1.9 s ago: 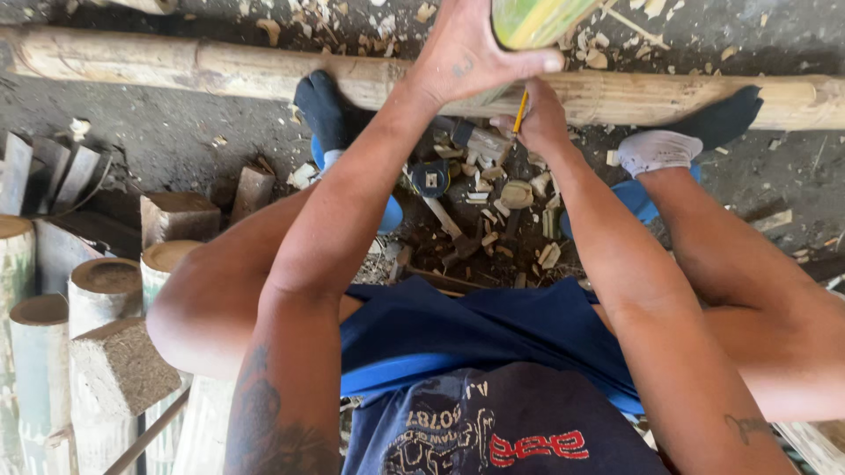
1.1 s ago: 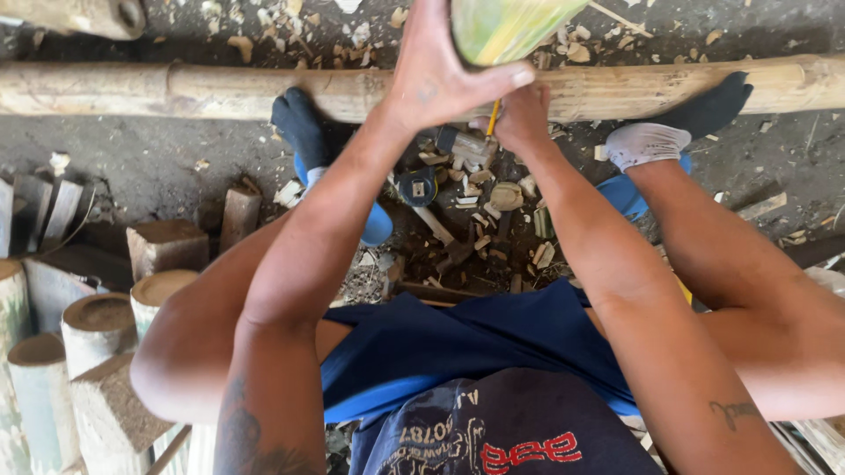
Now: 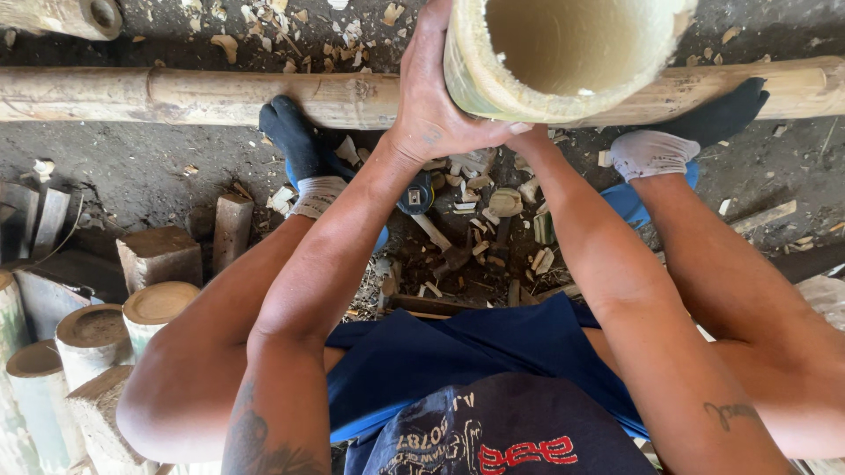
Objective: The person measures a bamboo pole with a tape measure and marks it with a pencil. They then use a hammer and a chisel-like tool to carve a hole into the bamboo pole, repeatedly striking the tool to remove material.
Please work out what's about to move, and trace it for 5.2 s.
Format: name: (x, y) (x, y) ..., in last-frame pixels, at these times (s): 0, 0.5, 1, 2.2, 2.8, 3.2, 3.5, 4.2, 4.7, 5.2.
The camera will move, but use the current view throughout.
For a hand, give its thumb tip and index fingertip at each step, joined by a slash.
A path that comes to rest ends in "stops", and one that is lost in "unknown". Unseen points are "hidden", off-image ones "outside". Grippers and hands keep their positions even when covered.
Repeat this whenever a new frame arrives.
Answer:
green hollow bamboo tube: (548, 55) (540, 50) (540, 54) (537, 56) (534, 61) (542, 76) (544, 67) (526, 80) (536, 72) (535, 77)
left hand: (528, 115)/outside (522, 111)/outside (523, 115)/outside (521, 117)/outside (521, 124)/outside (520, 141)/(466, 17) (519, 133)/(460, 4) (514, 144)/(458, 20) stops
right hand: (470, 100)/(477, 69) (468, 106)/(475, 73) (467, 110)/(474, 74) (475, 106)/(478, 63) (484, 100)/(487, 70) (488, 97)/(490, 76) (491, 97)/(490, 80) (476, 171)/(473, 164) (467, 106)/(471, 92) (471, 106)/(473, 92)

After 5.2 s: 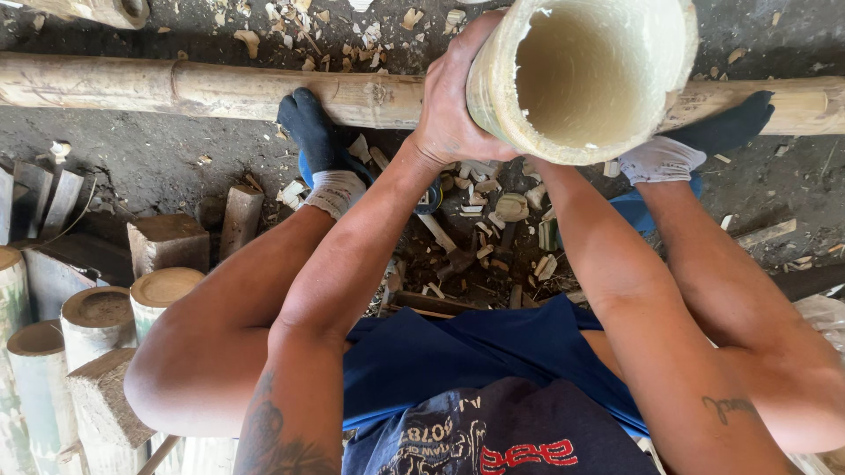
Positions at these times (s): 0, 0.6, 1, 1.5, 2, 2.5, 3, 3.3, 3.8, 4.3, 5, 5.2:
green hollow bamboo tube: (573, 79) (575, 90) (577, 109) (574, 144) (582, 154) (589, 125) (589, 95) (567, 66) outside outside (501, 13) (478, 15)
yellow pencil: hidden (523, 186) (456, 174) hidden hidden hidden hidden (453, 41) (439, 27) (484, 80) (542, 148) (534, 194)
left hand: (540, 140)/(505, 19) (537, 144)/(498, 23) (536, 153)/(505, 38) (542, 167)/(507, 56) (545, 167)/(516, 59) (549, 167)/(520, 42) (536, 154)/(502, 21) (554, 140)/(507, 2) (535, 109)/outside (519, 57)/outside (519, 76)/(473, 10) (491, 17)/outside
right hand: (493, 106)/(496, 93) (505, 171)/(504, 157) (449, 172)/(456, 155) (480, 155)/(480, 126) (507, 147)/(512, 117) (516, 115)/(521, 93) (509, 94)/(514, 81) (449, 70)/(455, 65) (462, 34)/(465, 29) (494, 63)/(495, 63) (537, 131)/(536, 151) (530, 176)/(530, 195)

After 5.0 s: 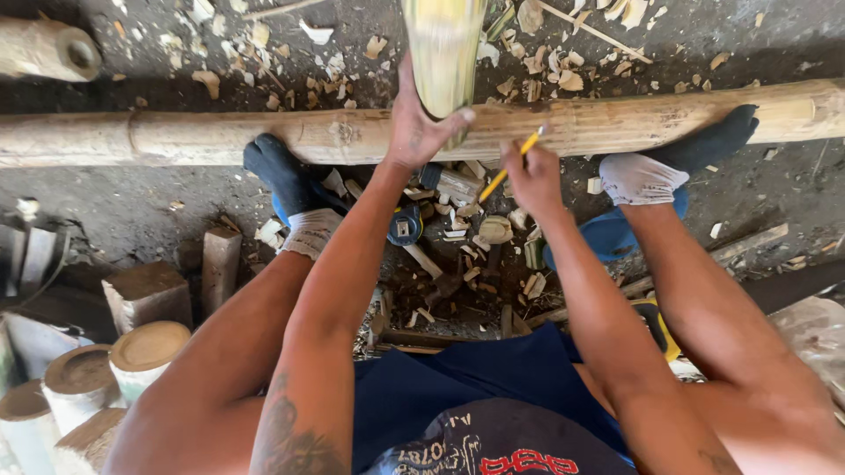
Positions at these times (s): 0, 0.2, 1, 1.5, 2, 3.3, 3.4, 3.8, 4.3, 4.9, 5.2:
green hollow bamboo tube: (442, 53) (429, 45) (339, 47) stops
yellow pencil: (511, 165) (508, 209) (516, 228) (518, 235) (520, 243) (596, 171) (601, 160) (619, 146) (646, 145) (655, 131) (654, 128)
blue and yellow tape measure: (404, 226) (404, 226) (413, 233) (466, 233) (441, 223) (444, 149) (451, 146) (465, 140) (469, 140) (513, 141) (514, 141)
left hand: (473, 107)/(423, 37) (443, 41)/(401, 13) (430, 244)/(432, 200) (470, 251)/(465, 193) (473, 219)/(461, 209) (475, 142)/(462, 130) (484, 138)/(470, 127) (497, 128)/(480, 124) (495, 127)/(483, 118) (539, 134)/(522, 123) (533, 125)/(522, 117)
right hand: (505, 148)/(505, 168) (503, 191)/(505, 210) (503, 209)/(523, 230) (483, 214)/(476, 208) (520, 203)/(521, 207) (599, 139)/(588, 144) (604, 125)/(601, 136) (615, 114)/(615, 128) (643, 114)/(644, 122) (634, 111)/(639, 127) (631, 112)/(634, 125)

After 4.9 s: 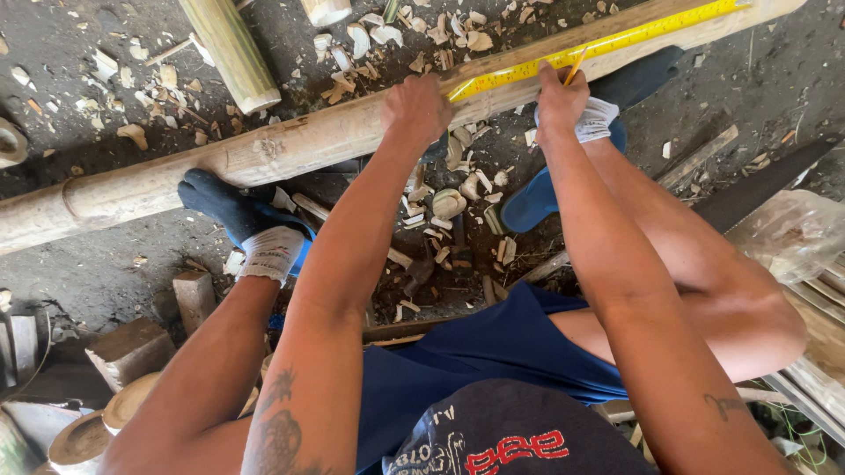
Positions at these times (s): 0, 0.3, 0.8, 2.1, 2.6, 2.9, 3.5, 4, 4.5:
yellow pencil: (570, 75) (570, 72) (568, 73) (561, 93) (560, 87) (314, 200) (306, 181) (310, 183) (430, 193)
blue and yellow tape measure: (428, 124) (429, 123) (427, 124) (245, 181) (243, 183) (241, 178) (239, 178) (244, 181) (327, 227)
left hand: (450, 110)/(432, 103) (442, 103)/(431, 98) (443, 107)/(431, 101) (255, 154)/(241, 148) (257, 158)/(248, 152) (253, 152)/(247, 146) (253, 154)/(247, 145) (257, 157)/(248, 146) (365, 201)/(367, 198)
right hand: (545, 61)/(555, 75) (543, 62)/(551, 74) (538, 66)/(549, 74) (541, 61)/(555, 62) (540, 67)/(540, 77) (334, 202)/(315, 168) (319, 181)/(306, 137) (316, 187)/(311, 146) (435, 152)/(421, 160)

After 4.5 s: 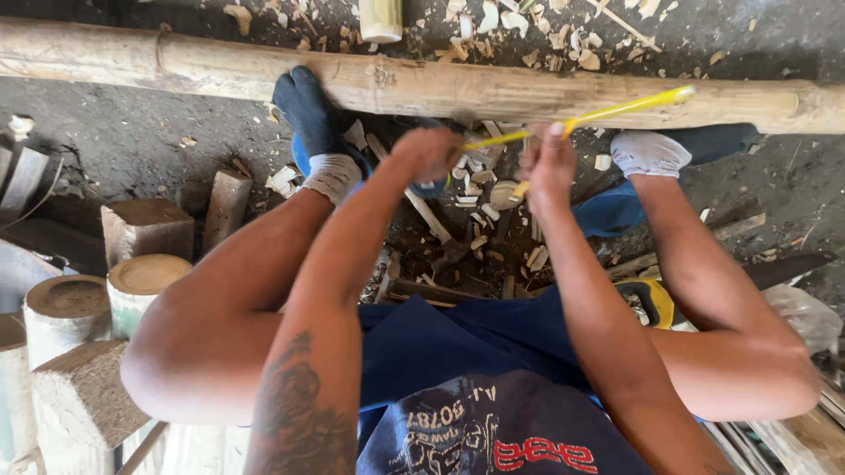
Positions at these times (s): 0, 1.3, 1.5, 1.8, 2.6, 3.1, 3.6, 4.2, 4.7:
yellow pencil: (541, 161) (553, 195) stops
blue and yellow tape measure: (433, 158) (472, 215) stops
wooden-handled claw hammer: (430, 218) (436, 215) (435, 207) (464, 225) (587, 122) (580, 127) (590, 39) outside outside
wooden-handled chisel: hidden (481, 141) (493, 132) (440, 82) (403, 21) (400, 15) (407, 26) (361, 52) (373, 61)
left hand: (459, 154)/(456, 153) (481, 163)/(505, 139) (486, 150)/(497, 102) (437, 30)/(443, 14) (408, 0)/outside outside (451, 5)/outside (419, 43)/(410, 21) (424, 57)/(432, 33)
right hand: (556, 128)/(531, 133) (456, 265)/(451, 259) (469, 267)/(455, 255) (512, 272)/(495, 250) (570, 117)/(568, 118) (559, 124)/(560, 123) (569, 47)/(573, 23) (397, 13)/outside (308, 33)/outside

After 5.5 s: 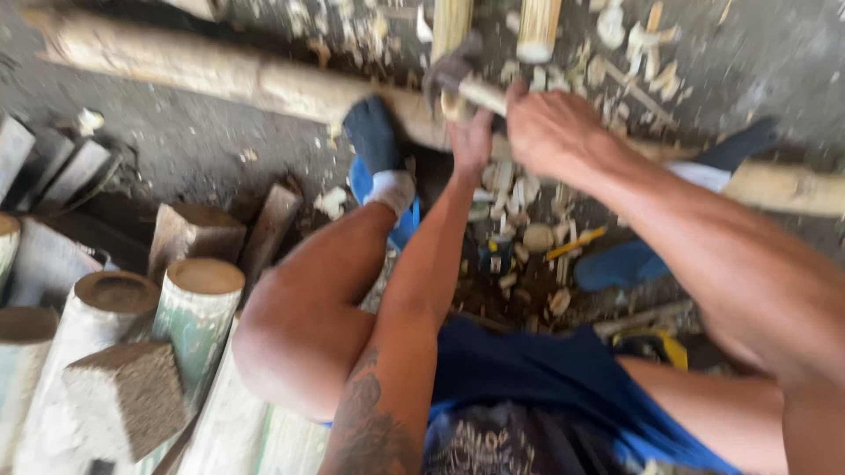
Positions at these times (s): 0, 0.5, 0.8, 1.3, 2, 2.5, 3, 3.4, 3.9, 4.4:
wooden-handled claw hammer: (491, 98) (482, 104) outside (589, 120) (590, 199) (603, 210) (611, 213) (614, 214) (737, 208) (811, 261)
wooden-handled chisel: (458, 111) (459, 115) (464, 116) (472, 119) (536, 64) (550, 51) (616, 93) (591, 93) (620, 112) (656, 140)
left hand: (491, 94)/(488, 83) (495, 98)/(492, 85) (499, 106)/(493, 91) (485, 102)/(481, 99) (565, 37)/(555, 33) (572, 57)/(553, 27) (640, 99)/(639, 69) (612, 97)/(616, 69) (629, 139)/(651, 107) (642, 160)/(680, 105)
right hand: (530, 108)/(523, 85) (528, 118)/(517, 90) (482, 44)/(489, 3) (590, 172)/(604, 166) (577, 192)/(582, 202) (591, 206)/(589, 213) (594, 211)/(595, 216) (607, 207)/(601, 218) (717, 209)/(728, 205) (755, 231)/(767, 223)

